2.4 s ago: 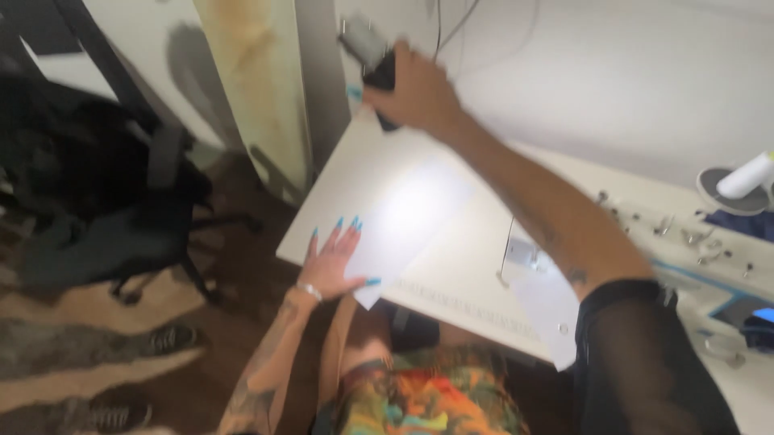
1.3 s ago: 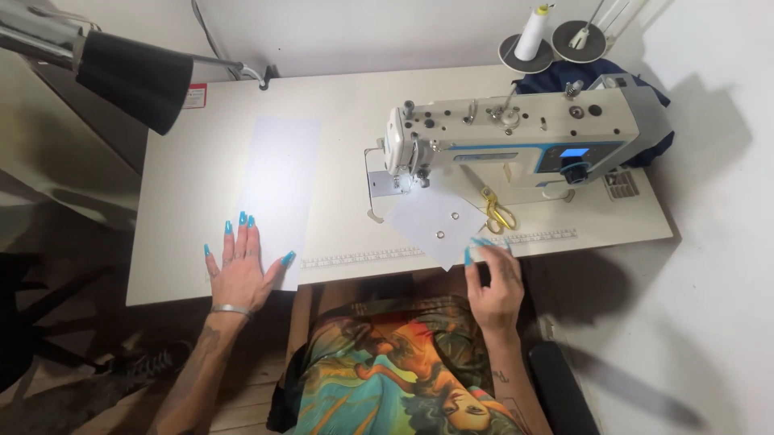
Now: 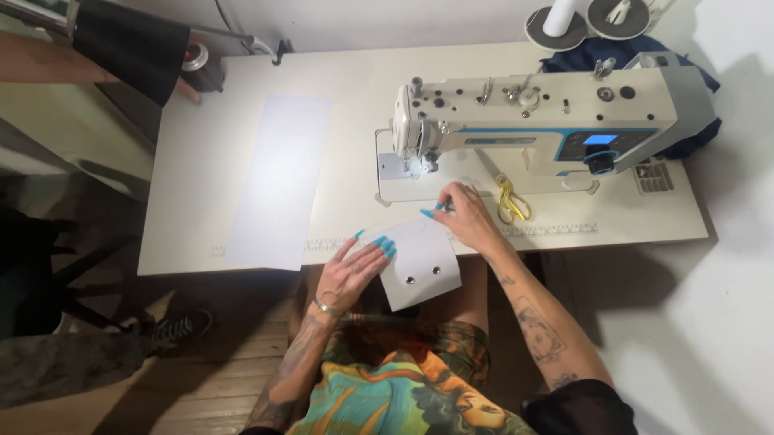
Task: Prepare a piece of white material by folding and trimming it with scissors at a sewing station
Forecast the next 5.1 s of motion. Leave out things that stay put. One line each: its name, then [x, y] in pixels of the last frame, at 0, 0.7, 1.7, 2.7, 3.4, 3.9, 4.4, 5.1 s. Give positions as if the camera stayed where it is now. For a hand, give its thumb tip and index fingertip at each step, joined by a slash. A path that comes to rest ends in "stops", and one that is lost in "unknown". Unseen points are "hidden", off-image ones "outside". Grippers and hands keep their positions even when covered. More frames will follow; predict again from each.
white fabric piece with two eyelets: [417, 259] [370, 293] [320, 302] [306, 290] [340, 318] [339, 335] [333, 344] [181, 311]
gold-handled scissors: [505, 190] [505, 190] [503, 185] [521, 254] [405, 297] [402, 297] [399, 299] [705, 252]
left hand: [383, 262]/[392, 254] [289, 274]/[299, 254] [301, 280]/[302, 302] [279, 265]/[276, 301] [314, 288]/[318, 311] [314, 296]/[312, 330] [311, 302]/[311, 332] [186, 294]/[187, 325]
right hand: [436, 214]/[446, 199] [396, 236]/[395, 239] [502, 209]/[525, 195] [519, 290]/[521, 286] [393, 335]/[406, 344] [394, 330]/[400, 339] [385, 334]/[387, 329] [669, 251]/[687, 270]

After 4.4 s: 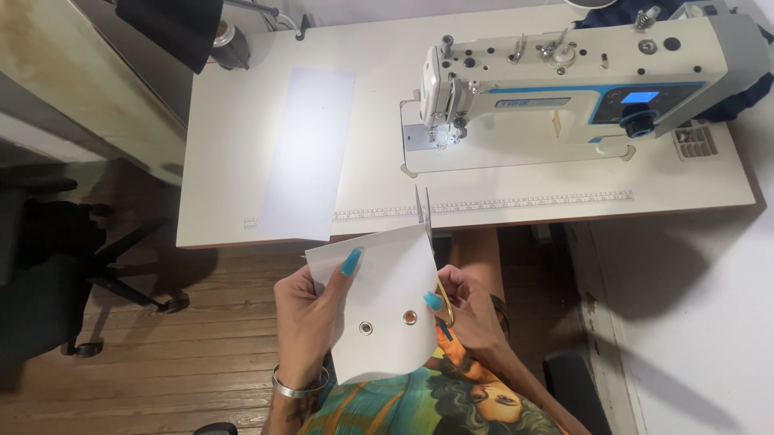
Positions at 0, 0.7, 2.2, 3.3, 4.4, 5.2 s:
white fabric piece with two eyelets: [375, 302] [231, 273] [310, 240] [302, 227] [294, 206] [324, 281]
long white fabric strip: [310, 153] [310, 153] [310, 153] [310, 153] [310, 153] [430, 294]
gold-handled scissors: [435, 263] [758, 216] hidden hidden hidden [688, 179]
left hand: [354, 260]/[354, 289] [234, 255]/[234, 286] [299, 213]/[307, 204] [275, 214]/[285, 230] [285, 244]/[303, 254] [294, 263]/[284, 276]
right hand: [423, 296]/[424, 293] [717, 218]/[736, 237] [317, 148]/[309, 121] [306, 171]/[297, 143] [305, 168]/[297, 137] [359, 255]/[344, 226]

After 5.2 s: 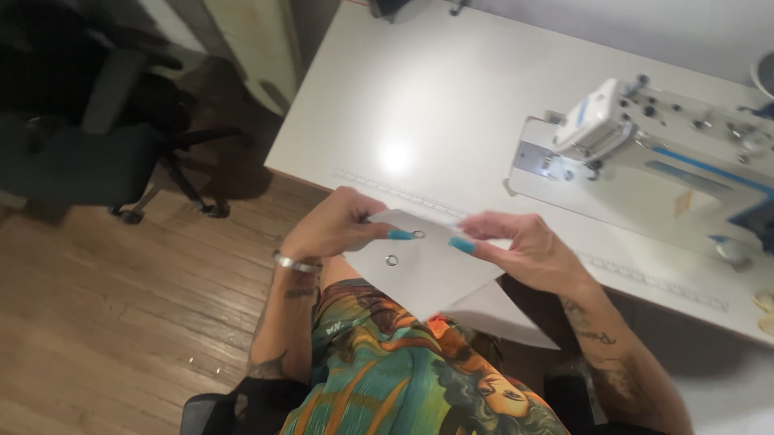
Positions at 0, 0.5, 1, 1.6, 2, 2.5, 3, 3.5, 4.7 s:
white fabric piece with two eyelets: [417, 260] [549, 248] [580, 273] [571, 264] [578, 265] [588, 271] [591, 275] [593, 319] [523, 237]
long white fabric strip: [498, 314] [506, 299] hidden hidden hidden hidden hidden [454, 252] [436, 208]
left hand: [394, 231]/[379, 239] [518, 227]/[504, 234] [542, 238]/[519, 263] [527, 226]/[504, 257] [533, 226]/[506, 257] [539, 230]/[513, 263] [553, 233]/[494, 257] [582, 271]/[541, 290] [394, 171]/[383, 167]
right hand: [465, 251]/[459, 217] [588, 265]/[583, 262] [626, 292]/[633, 292] [622, 287]/[621, 287] [626, 285]/[622, 283] [643, 289]/[633, 289] [643, 299]/[648, 275] [627, 305]/[635, 290] [573, 233]/[573, 249]

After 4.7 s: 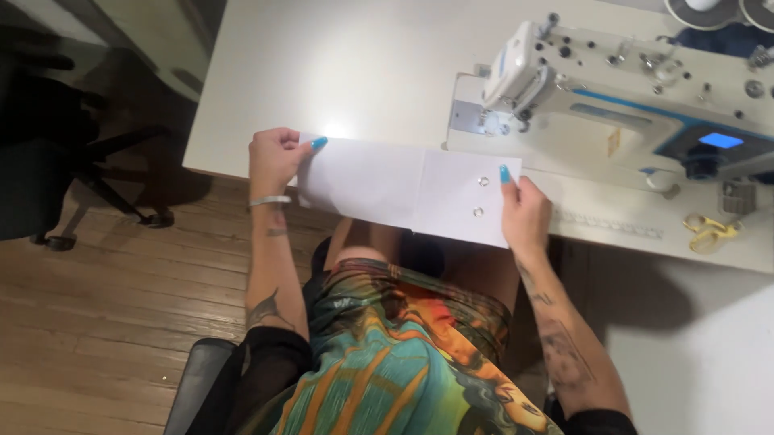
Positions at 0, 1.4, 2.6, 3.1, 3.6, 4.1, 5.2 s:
white fabric piece with two eyelets: [466, 197] [442, 167] [450, 169] stops
long white fabric strip: [375, 181] [352, 143] [371, 148] stops
left hand: [321, 148]/[310, 146] [406, 196]/[398, 147] [404, 201]/[414, 166] [405, 202]/[416, 170] stops
right hand: [512, 185]/[514, 201] [483, 153]/[484, 178] [482, 189]/[493, 183] [479, 192]/[492, 183] [480, 195]/[491, 184] [481, 196]/[491, 183] [486, 197]/[497, 184]

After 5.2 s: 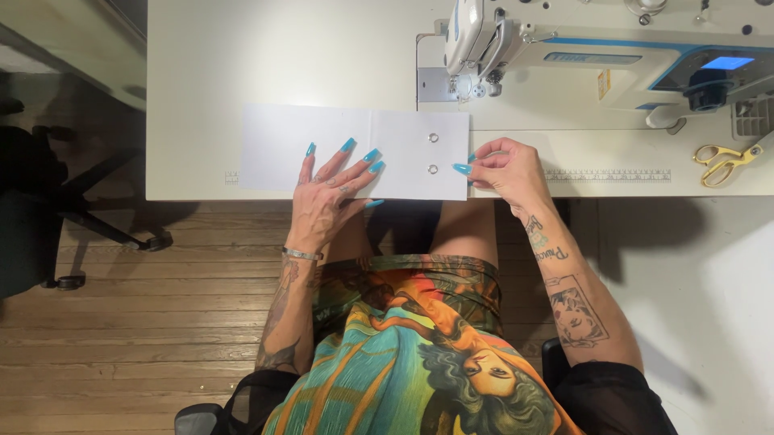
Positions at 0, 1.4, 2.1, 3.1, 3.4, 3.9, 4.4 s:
white fabric piece with two eyelets: [421, 155] [412, 141] [414, 182] [413, 166] [411, 161] [416, 147] [413, 139]
long white fabric strip: [330, 149] [323, 141] [322, 159] [311, 161] [318, 161] [326, 142] [323, 135]
left hand: [378, 197]/[384, 167] [375, 191]/[374, 158] [452, 154]/[473, 119] [390, 106]/[383, 74] [391, 187]/[383, 141] [392, 176]/[389, 130] [360, 179]/[338, 122]
right hand: [467, 175]/[476, 157] [461, 155]/[479, 133] [459, 180]/[480, 161] [461, 178]/[482, 159] [460, 173]/[479, 153] [460, 162]/[485, 145] [459, 156]/[482, 141]

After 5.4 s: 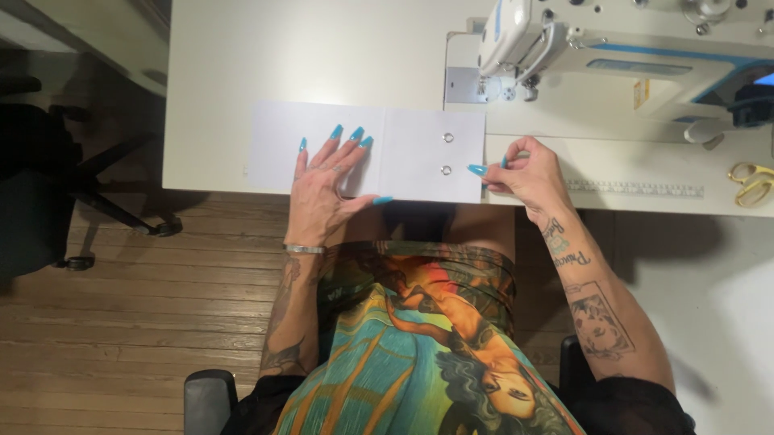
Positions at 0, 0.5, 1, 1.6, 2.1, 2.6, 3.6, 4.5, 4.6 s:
white fabric piece with two eyelets: [434, 155] [435, 153] [435, 152] [436, 154] [435, 156] [435, 156] [438, 138] stops
left hand: [384, 197]/[368, 144] [400, 197]/[400, 153] [399, 197]/[398, 157] [399, 197]/[398, 159] [399, 196]/[398, 160] [398, 198]/[397, 161] [402, 177]/[401, 145] stops
right hand: [484, 173]/[507, 157] [484, 173]/[505, 156] [486, 171]/[505, 155] [484, 176]/[507, 155] [485, 177]/[511, 153] [471, 212]/[469, 188] [476, 193]/[474, 172] [477, 194]/[473, 173] [472, 203]/[473, 175]

